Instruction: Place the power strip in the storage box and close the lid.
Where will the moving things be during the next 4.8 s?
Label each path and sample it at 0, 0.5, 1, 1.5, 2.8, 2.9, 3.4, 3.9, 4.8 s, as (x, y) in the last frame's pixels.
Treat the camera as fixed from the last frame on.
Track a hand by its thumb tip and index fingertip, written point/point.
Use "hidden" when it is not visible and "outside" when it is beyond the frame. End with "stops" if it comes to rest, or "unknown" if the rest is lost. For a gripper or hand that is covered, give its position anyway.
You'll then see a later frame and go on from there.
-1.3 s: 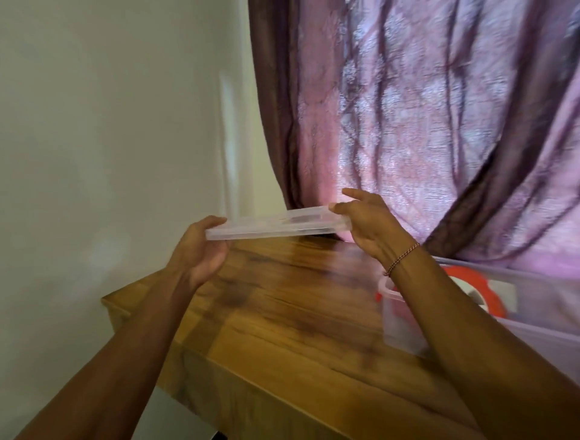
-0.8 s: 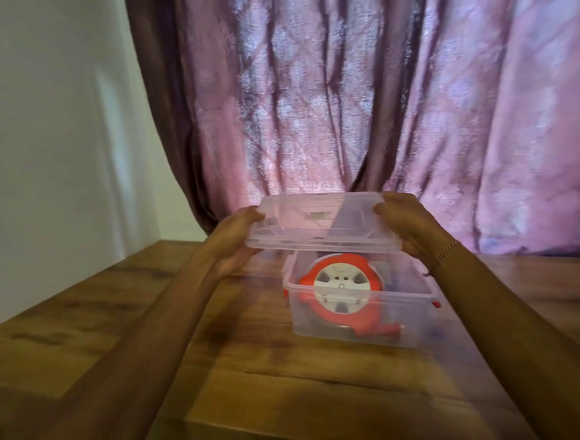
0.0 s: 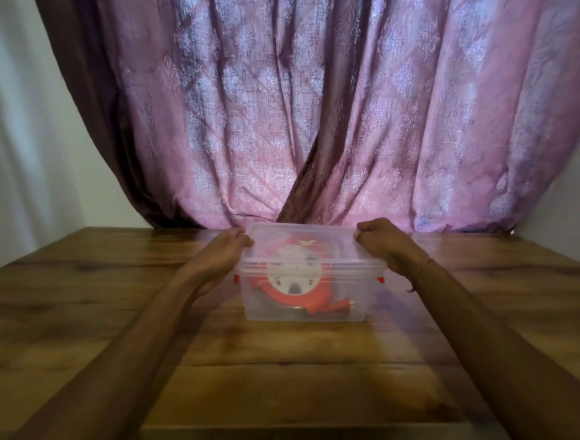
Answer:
clear plastic lid: (308, 248) (306, 250) (305, 250) (305, 250) (246, 243) (210, 243) (4, 263) outside outside
clear plastic storage box with red latches: (307, 289) (307, 289) (311, 296) (311, 301) (247, 287) (210, 286) (10, 305) outside outside
red and white round power strip reel: (295, 272) (295, 272) (298, 277) (299, 281) (238, 272) (199, 273) outside outside outside
left hand: (248, 242)/(259, 242) (246, 251)/(258, 244) (248, 248)/(254, 241) (257, 251)/(248, 246) (191, 247)/(187, 239) (153, 248)/(142, 243) outside outside outside
right hand: (358, 232)/(356, 237) (356, 231)/(355, 230) (352, 243)/(353, 259) (353, 255)/(354, 252) (299, 237)/(303, 234) (263, 237)/(265, 227) (108, 230)/(111, 232) (11, 235)/(10, 236) (11, 234)/(26, 225)

